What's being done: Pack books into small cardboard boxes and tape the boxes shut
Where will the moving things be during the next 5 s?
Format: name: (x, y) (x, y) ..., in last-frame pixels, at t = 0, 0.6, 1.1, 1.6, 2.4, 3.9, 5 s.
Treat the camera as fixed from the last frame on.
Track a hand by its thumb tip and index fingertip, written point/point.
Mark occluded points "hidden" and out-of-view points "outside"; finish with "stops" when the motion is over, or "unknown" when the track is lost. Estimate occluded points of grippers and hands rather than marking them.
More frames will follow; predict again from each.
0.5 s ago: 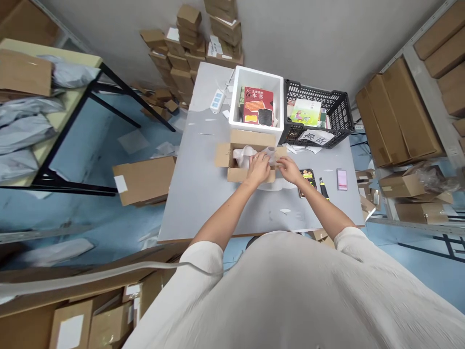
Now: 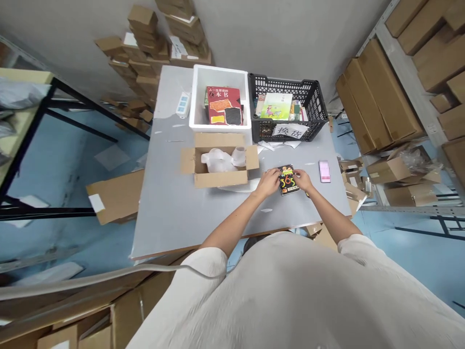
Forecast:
black 365 book: (288, 179) (284, 178) (284, 181) (286, 181) (285, 165) (283, 167) (284, 161)
left hand: (277, 180)/(284, 175) (282, 192)/(283, 186) (279, 192)/(278, 187) (277, 189)/(274, 184) (290, 173)/(287, 172) (287, 169)/(282, 169) (281, 175)/(274, 176)
right hand: (293, 176)/(290, 173) (290, 186)/(288, 180) (291, 186)/(289, 181) (291, 184)/(291, 184) (288, 174)/(288, 172) (287, 176)/(286, 171) (295, 169)/(294, 169)

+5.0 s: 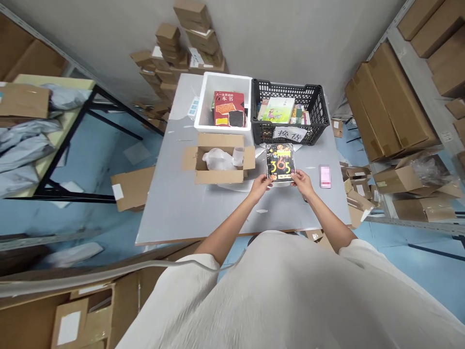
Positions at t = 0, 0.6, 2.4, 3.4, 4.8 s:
crumpled white packing wrap: (219, 159) (219, 159) (219, 159) (219, 159) (339, 171)
small open cardboard box: (219, 160) (219, 160) (222, 161) (223, 158) (341, 174)
black 365 book: (280, 164) (259, 156) (223, 116) stops
left hand: (275, 177)/(270, 178) (258, 175)/(250, 172) (193, 166)/(185, 156) (206, 170)/(206, 164) (313, 178)/(317, 171)
right hand: (289, 173)/(290, 173) (271, 170)/(273, 167) (259, 157)/(261, 154) (244, 162)/(251, 158) (352, 197)/(353, 190)

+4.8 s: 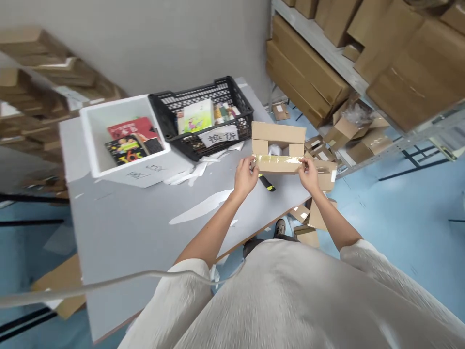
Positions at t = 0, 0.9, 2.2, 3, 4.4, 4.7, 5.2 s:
small open cardboard box: (278, 151) (340, 170) hidden hidden hidden hidden hidden
left hand: (256, 168)/(257, 159) (313, 171)/(319, 164) (249, 188)/(250, 178) (175, 244)/(175, 229) outside outside outside
right hand: (300, 167)/(299, 161) (341, 179)/(339, 174) (271, 174)/(267, 172) (196, 219)/(193, 217) outside outside outside

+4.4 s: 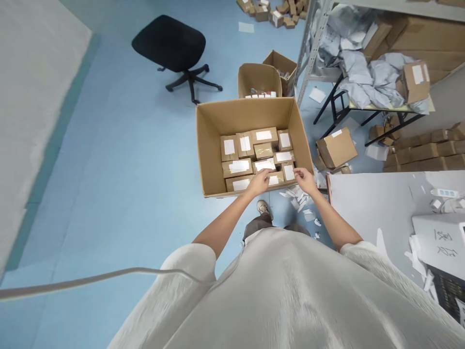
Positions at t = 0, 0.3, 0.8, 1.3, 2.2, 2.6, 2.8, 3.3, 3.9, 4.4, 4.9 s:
taped cardboard parcel with white label: (239, 183) (239, 183) (239, 183) (240, 189) (241, 189) (239, 186) (238, 182) (247, 159) (329, 153) (384, 199) (392, 222)
left hand: (267, 179)/(274, 172) (247, 177)/(253, 171) (238, 183)/(238, 178) (234, 190)/(232, 186) (236, 191)/(232, 188) (235, 189)/(229, 186) (233, 187)/(226, 182) (237, 167)/(231, 154) (307, 151)/(307, 135) (365, 187)/(371, 178) (374, 209)/(383, 206)
right hand: (295, 175)/(292, 172) (278, 172)/(276, 171) (262, 178)/(260, 178) (259, 183)/(257, 183) (253, 184)/(252, 184) (253, 181)/(253, 181) (255, 177)/(254, 177) (270, 159)/(270, 159) (351, 163)/(348, 161) (396, 213)/(393, 211) (400, 239)/(397, 234)

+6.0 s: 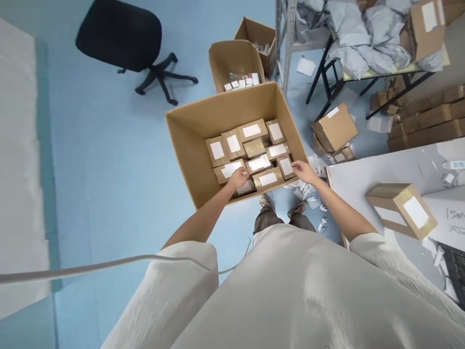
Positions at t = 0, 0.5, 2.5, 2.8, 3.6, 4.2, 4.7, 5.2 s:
taped cardboard parcel with white label: (267, 179) (267, 179) (263, 171) (262, 161) (352, 148) (374, 183) (383, 189) (383, 189)
left hand: (250, 177)/(248, 172) (248, 179)/(246, 176) (248, 176)/(244, 169) (245, 165)/(241, 154) (332, 139)/(336, 124) (361, 173)/(369, 161) (335, 160)/(339, 153) (258, 157)/(258, 153)
right hand: (293, 170)/(289, 167) (278, 172)/(277, 171) (276, 164)/(276, 163) (279, 159)/(278, 154) (373, 161)/(373, 153) (387, 192)/(383, 188) (361, 169)/(358, 162) (291, 153)/(286, 150)

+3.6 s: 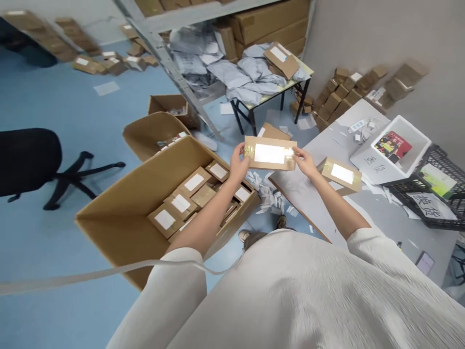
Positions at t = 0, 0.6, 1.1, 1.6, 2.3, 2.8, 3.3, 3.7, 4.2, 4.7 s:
taped cardboard parcel with white label: (270, 154) (311, 169) (323, 169) stops
small taped parcel with plain top: (203, 196) (203, 196) (203, 196) (203, 196) (203, 196) (203, 196) (203, 194) (190, 188) (180, 176) (212, 158)
left hand: (251, 156)/(247, 144) (296, 166)/(298, 154) (272, 168)/(272, 161) (203, 203)/(201, 200) (203, 223)/(202, 221) (208, 213)/(205, 209) (207, 205)/(201, 201) (192, 201)/(183, 196) (185, 193)/(171, 180) (211, 176)/(200, 158)
right hand: (291, 155)/(290, 149) (324, 170)/(321, 168) (294, 163)/(290, 160) (230, 184)/(226, 183) (227, 202)/(224, 203) (219, 199)/(218, 196) (212, 196)/(213, 189) (202, 186)/(205, 180) (194, 177)/(198, 169) (225, 165)/(230, 152)

